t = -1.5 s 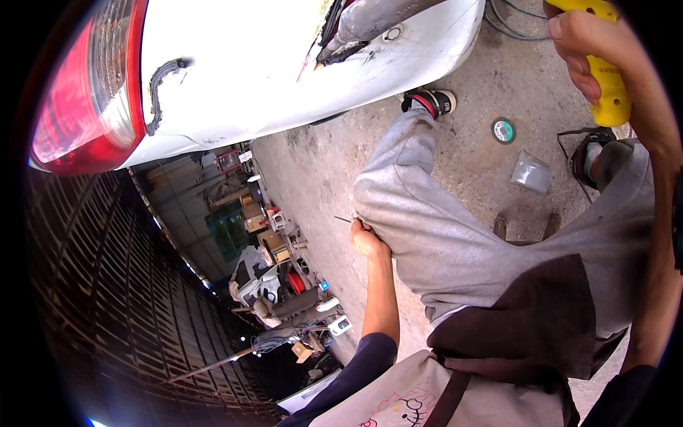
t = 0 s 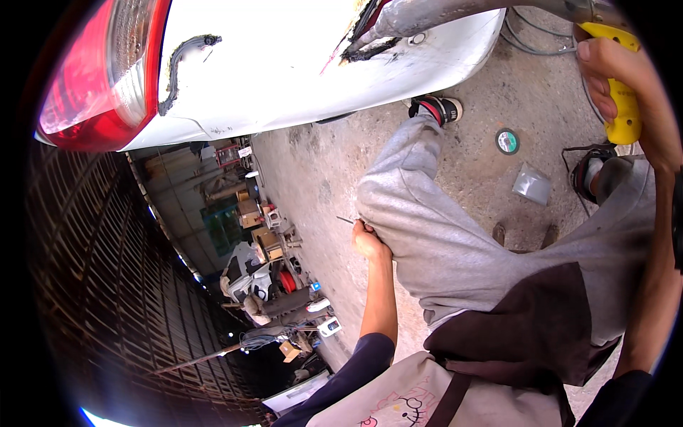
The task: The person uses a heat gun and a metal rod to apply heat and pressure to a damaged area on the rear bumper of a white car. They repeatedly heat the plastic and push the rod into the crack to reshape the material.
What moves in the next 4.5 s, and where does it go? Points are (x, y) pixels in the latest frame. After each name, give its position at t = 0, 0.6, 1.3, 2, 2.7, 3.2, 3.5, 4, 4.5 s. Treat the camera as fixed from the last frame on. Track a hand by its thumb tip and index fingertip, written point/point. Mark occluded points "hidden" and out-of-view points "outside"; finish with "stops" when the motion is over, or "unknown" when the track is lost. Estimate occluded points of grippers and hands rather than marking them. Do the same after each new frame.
heat gun with yellow handle: (576, 13) (578, 9) (591, 9) (552, 16) (579, 11) (560, 2) hidden hidden hidden
thin dark rod: (349, 221) (350, 219) (349, 221) (349, 221) (349, 220) (349, 221) (349, 218) (326, 201) (329, 113)
left hand: (357, 220)/(363, 227) (357, 219)/(364, 226) (359, 221)/(364, 226) (356, 220)/(362, 228) (356, 220)/(363, 230) (354, 221)/(362, 229) (358, 218)/(364, 221) (339, 202)/(351, 200) (346, 126)/(350, 122)
right hand: (618, 84)/(611, 78) (637, 99)/(635, 95) (621, 95)/(620, 96) (595, 78)/(594, 81) (594, 75)/(594, 79) (583, 65)/(586, 70) unknown

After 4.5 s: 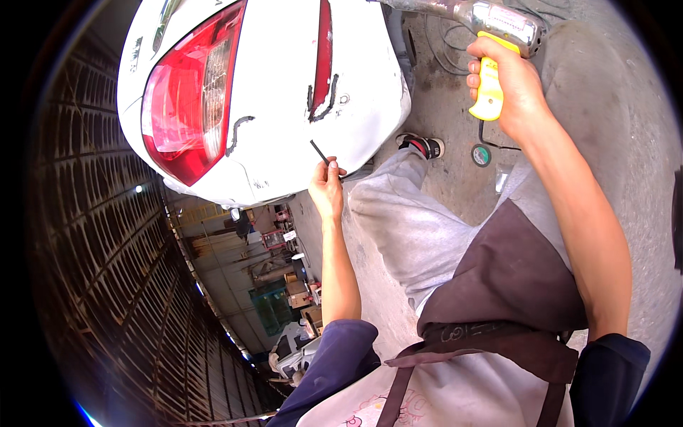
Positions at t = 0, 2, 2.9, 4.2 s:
heat gun with yellow handle: (475, 16) (509, 26) (510, 32) (479, 96)
thin dark rod: (322, 155) (298, 125) (400, 248) (337, 123)
left hand: (333, 160)/(337, 160) (313, 123)/(312, 145) (408, 254)/(413, 251) (334, 138)/(326, 115)
right hand: (470, 46)/(474, 48) (506, 58)/(511, 60) (508, 64)/(513, 70) (487, 123)/(492, 123)

